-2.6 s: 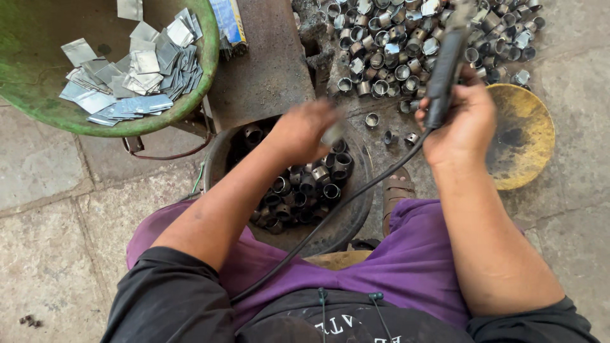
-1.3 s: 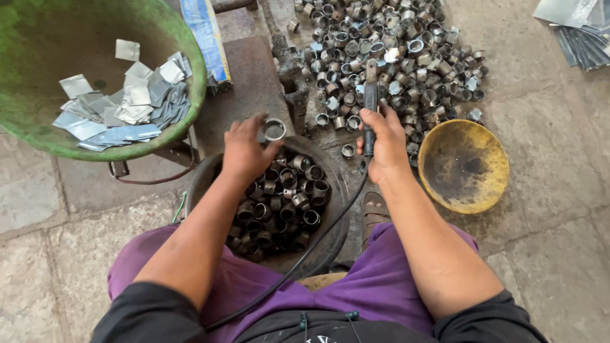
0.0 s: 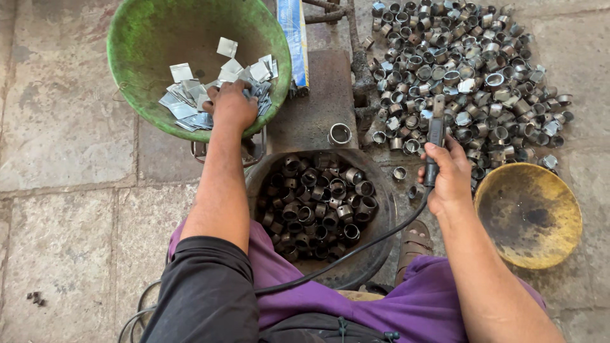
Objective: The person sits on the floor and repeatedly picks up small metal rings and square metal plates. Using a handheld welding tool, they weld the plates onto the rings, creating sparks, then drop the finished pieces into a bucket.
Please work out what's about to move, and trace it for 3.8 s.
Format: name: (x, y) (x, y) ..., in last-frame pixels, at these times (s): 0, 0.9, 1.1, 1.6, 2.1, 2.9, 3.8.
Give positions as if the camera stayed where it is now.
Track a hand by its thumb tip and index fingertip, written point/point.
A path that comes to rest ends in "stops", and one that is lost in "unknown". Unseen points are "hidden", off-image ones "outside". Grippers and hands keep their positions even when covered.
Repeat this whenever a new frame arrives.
black handheld welding electrode holder: (435, 141) (424, 138) (420, 140) (407, 150) (387, 156) (376, 159) (389, 155)
left hand: (254, 102)/(247, 87) (343, 139)/(341, 123) (347, 143)/(344, 122) (343, 143)/(338, 112) (344, 140)/(339, 117) (343, 143)/(339, 133) (343, 135)/(341, 117)
right hand: (430, 147)/(437, 132) (417, 148)/(426, 135) (414, 152)/(424, 136) (388, 163)/(412, 137) (370, 177)/(398, 145) (361, 179)/(387, 149) (388, 159)/(400, 145)

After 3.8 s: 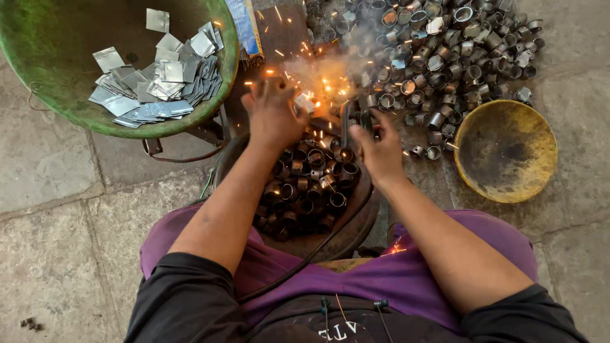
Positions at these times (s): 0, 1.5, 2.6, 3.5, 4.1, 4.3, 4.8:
black handheld welding electrode holder: (355, 126) (327, 142) (430, 93) (470, 82) (468, 83) (463, 83) (453, 90)
small metal ring: (304, 105) hidden (299, 91) hidden hidden hidden hidden
square metal plate: (304, 101) hidden (302, 86) hidden hidden hidden hidden
small metal ring: hidden hidden hidden hidden (330, 117) (307, 101) (303, 105)
left hand: (302, 112)/(296, 91) (248, 61)/(238, 43) (308, 102)/(293, 65) (287, 182)/(282, 166) (329, 122)/(322, 108) (301, 102)/(295, 91) (302, 106)/(293, 96)
right hand: (353, 131)/(365, 113) (327, 157)/(323, 132) (440, 108)/(440, 87) (483, 92)/(470, 87) (479, 92)/(466, 86) (472, 93)/(464, 83) (466, 97)/(448, 97)

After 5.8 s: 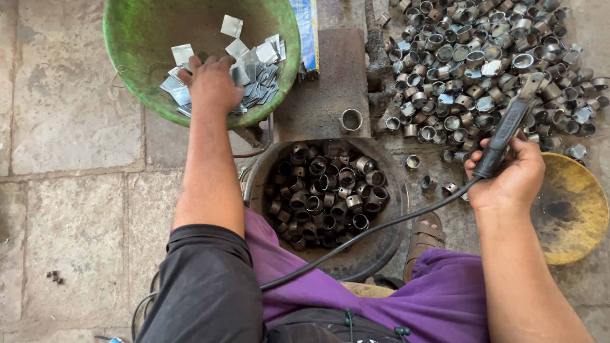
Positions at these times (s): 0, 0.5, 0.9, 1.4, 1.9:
black handheld welding electrode holder: (505, 129) (500, 128) (496, 128) (492, 129) (491, 129)
left hand: (235, 88)/(231, 63) (245, 94)/(242, 74) (251, 84)/(247, 75) (248, 86)/(248, 73) (257, 83)/(253, 57)
right hand: (517, 138)/(499, 136) (512, 138)/(496, 133) (509, 138)/(493, 132) (507, 138)/(491, 133) (501, 137)/(493, 124)

